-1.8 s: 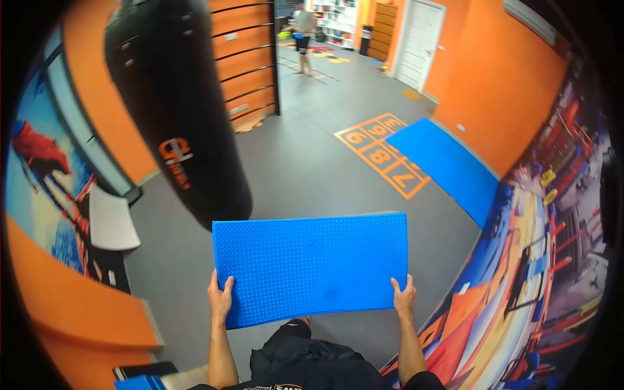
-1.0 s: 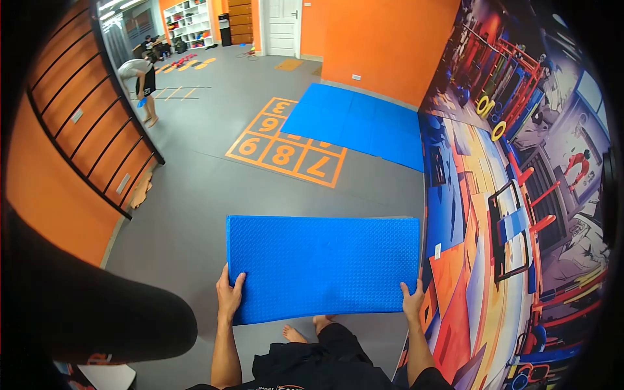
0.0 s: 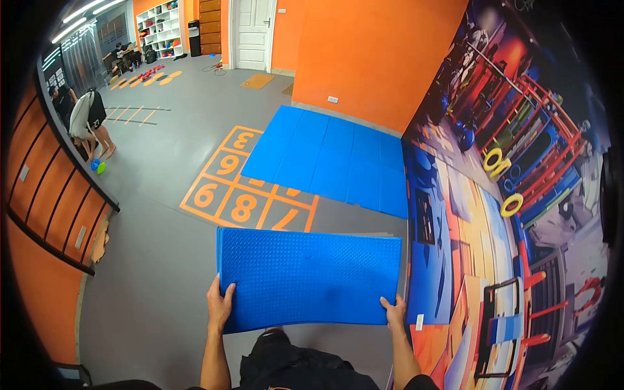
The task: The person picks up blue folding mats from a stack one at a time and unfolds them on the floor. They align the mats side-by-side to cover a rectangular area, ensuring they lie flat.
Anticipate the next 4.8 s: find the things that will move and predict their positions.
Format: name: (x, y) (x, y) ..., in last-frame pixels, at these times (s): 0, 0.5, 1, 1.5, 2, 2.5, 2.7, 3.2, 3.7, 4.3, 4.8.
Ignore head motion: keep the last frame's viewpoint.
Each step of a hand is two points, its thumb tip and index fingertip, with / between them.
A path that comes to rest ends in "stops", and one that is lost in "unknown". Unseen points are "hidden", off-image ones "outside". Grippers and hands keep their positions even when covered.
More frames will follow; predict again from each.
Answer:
blue folding mat: (310, 279) (316, 225) (316, 228) (301, 238) (297, 239) (309, 239) (312, 240) (318, 240) (321, 238) (311, 229) (295, 227)
left hand: (232, 285)/(224, 273) (252, 219)/(247, 210) (274, 229)/(269, 223) (269, 234)/(264, 230) (265, 238)/(259, 234) (282, 250)/(276, 248) (288, 253)/(285, 252) (291, 256)/(285, 245) (300, 257)/(294, 251) (291, 249)/(288, 238) (258, 249)/(254, 241)
right hand: (381, 299)/(387, 295) (373, 257)/(377, 253) (358, 248)/(360, 245) (334, 252)/(337, 250) (334, 243)/(336, 243) (320, 252)/(322, 253) (319, 253)/(324, 252) (316, 262)/(333, 258) (330, 260)/(339, 261) (325, 238)/(333, 231) (285, 236)/(293, 224)

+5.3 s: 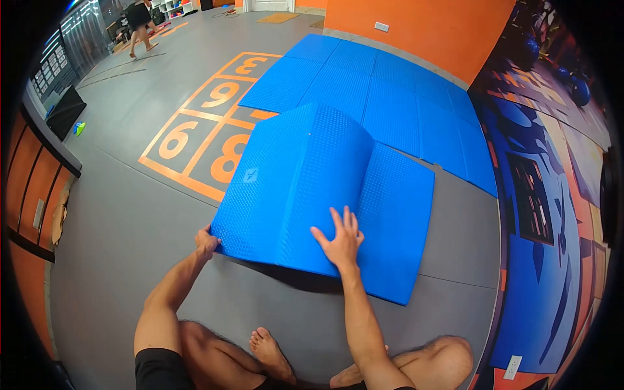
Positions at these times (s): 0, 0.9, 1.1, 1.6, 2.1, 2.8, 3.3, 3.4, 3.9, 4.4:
blue folding mat: (327, 195) (313, 196) (313, 197) (308, 191) (306, 189) (317, 194) (325, 196) (324, 196) (342, 195) (338, 195)
left hand: (219, 242)/(215, 225) (243, 233)/(233, 217) (253, 249)/(255, 224) (251, 245)/(248, 218) (248, 236)/(255, 215) (291, 262)/(305, 253) (355, 234)/(364, 213) (381, 228)/(391, 209) (374, 229)/(374, 215) (355, 226)/(351, 229)
right hand: (313, 232)/(334, 209) (325, 254)/(337, 240) (377, 257)/(400, 253) (389, 264)/(415, 266) (393, 267)/(414, 261) (416, 260)/(425, 251) (405, 242)/(417, 228) (398, 239)/(410, 224) (381, 247)/(380, 228) (364, 273)/(380, 258)

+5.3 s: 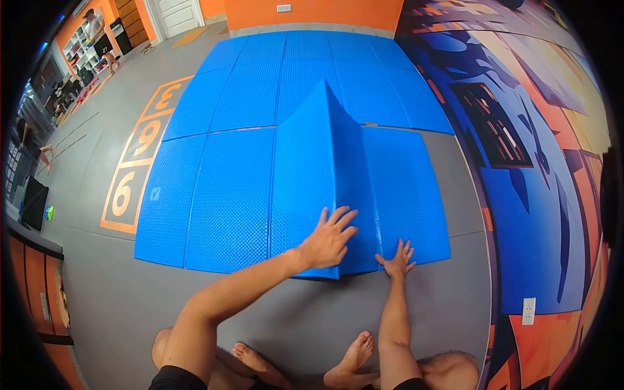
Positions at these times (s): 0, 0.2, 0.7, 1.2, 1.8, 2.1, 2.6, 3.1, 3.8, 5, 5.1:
blue folding mat: (297, 190) (306, 190) (314, 189) (314, 190) (314, 191) (314, 189) (326, 175) stops
left hand: (342, 243)/(354, 230) (357, 237)/(355, 206) (330, 239)/(317, 219) (330, 244)/(319, 224) (332, 246)/(321, 227) (338, 257)/(321, 227) (331, 247)/(325, 218) (510, 294)/(446, 178) unknown
right hand: (377, 259)/(401, 240) (395, 256)/(417, 239) (418, 250)/(430, 239) (439, 248)/(446, 239) (416, 239)/(437, 235) (401, 242)/(423, 232) (376, 255)/(401, 243) (559, 277)/(563, 240) unknown

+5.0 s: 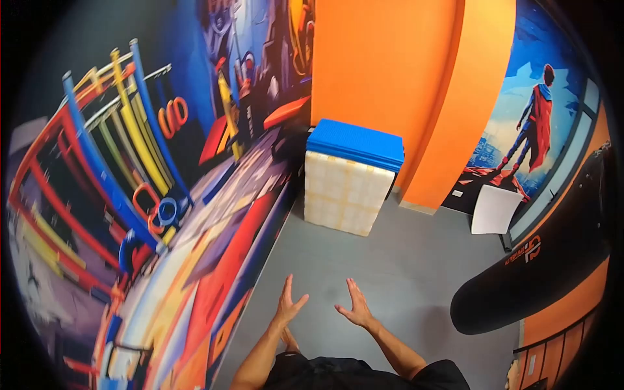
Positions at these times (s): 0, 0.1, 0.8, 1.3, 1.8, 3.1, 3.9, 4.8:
blue folding mat: (357, 140) (357, 140) (357, 140) (357, 140) (357, 140) (375, 154) (402, 191) (401, 329)
left hand: (307, 296)/(290, 275) (301, 274)/(286, 254) (314, 185)/(307, 171) (332, 143)/(327, 132) (333, 135)/(329, 129) (337, 140)/(330, 134) (384, 158)/(393, 151) (435, 280)/(448, 278)
right hand: (336, 307)/(349, 279) (333, 289)/(348, 263) (358, 208)/(374, 196) (372, 153)/(376, 150) (371, 144)/(377, 141) (406, 166)/(419, 176) (395, 220)/(403, 230) (327, 341)/(320, 351)

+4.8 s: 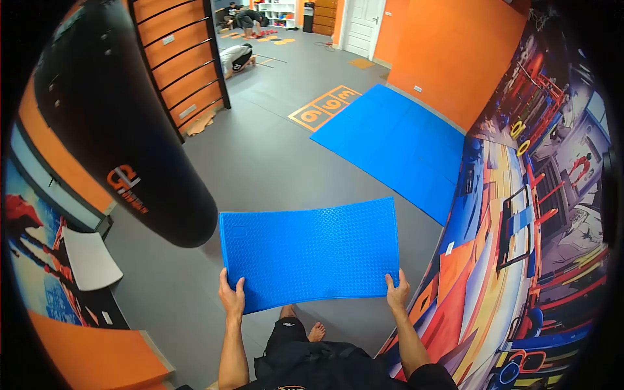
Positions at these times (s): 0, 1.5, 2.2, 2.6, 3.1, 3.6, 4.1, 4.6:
blue folding mat: (312, 255) (365, 191) (350, 204) (348, 206) (352, 208) (355, 211) (363, 215) (367, 214)
left hand: (242, 279)/(226, 268) (328, 186)/(324, 176) (320, 194)/(319, 186) (319, 197)/(315, 190) (327, 220)/(322, 222) (329, 214)/(328, 208) (335, 225)/(332, 224) (345, 225)/(344, 222)
right hand: (388, 276)/(396, 268) (394, 220)/(400, 220) (372, 228)/(377, 229) (373, 232)/(380, 232) (356, 225)/(365, 225) (354, 232)/(365, 231) (362, 238)/(372, 241) (375, 237)/(383, 237)

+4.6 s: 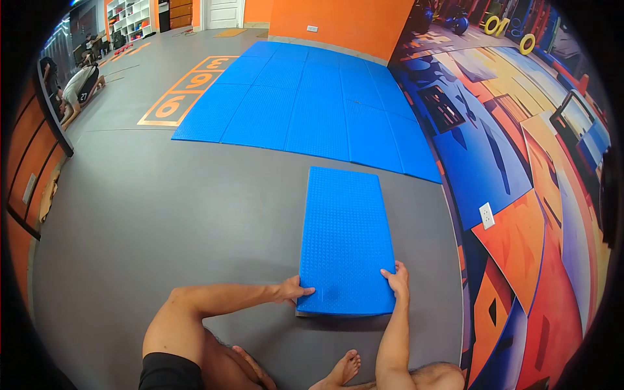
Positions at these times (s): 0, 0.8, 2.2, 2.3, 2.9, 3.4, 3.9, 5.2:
blue folding mat: (346, 239) (285, 207) (293, 230) (295, 231) (261, 222) (241, 213) (236, 212) (241, 208)
left hand: (317, 291)/(307, 280) (221, 245)/(214, 234) (221, 282)/(220, 256) (237, 290)/(250, 271) (225, 281)/(215, 257) (204, 267)/(192, 241) (194, 261)/(186, 238) (245, 286)/(260, 267)
right hand: (383, 272)/(394, 261) (298, 233)/(312, 200) (295, 269)/(296, 251) (319, 269)/(325, 252) (268, 289)/(279, 266) (314, 268)/(339, 254) (317, 268)/(344, 256) (347, 255)/(356, 240)

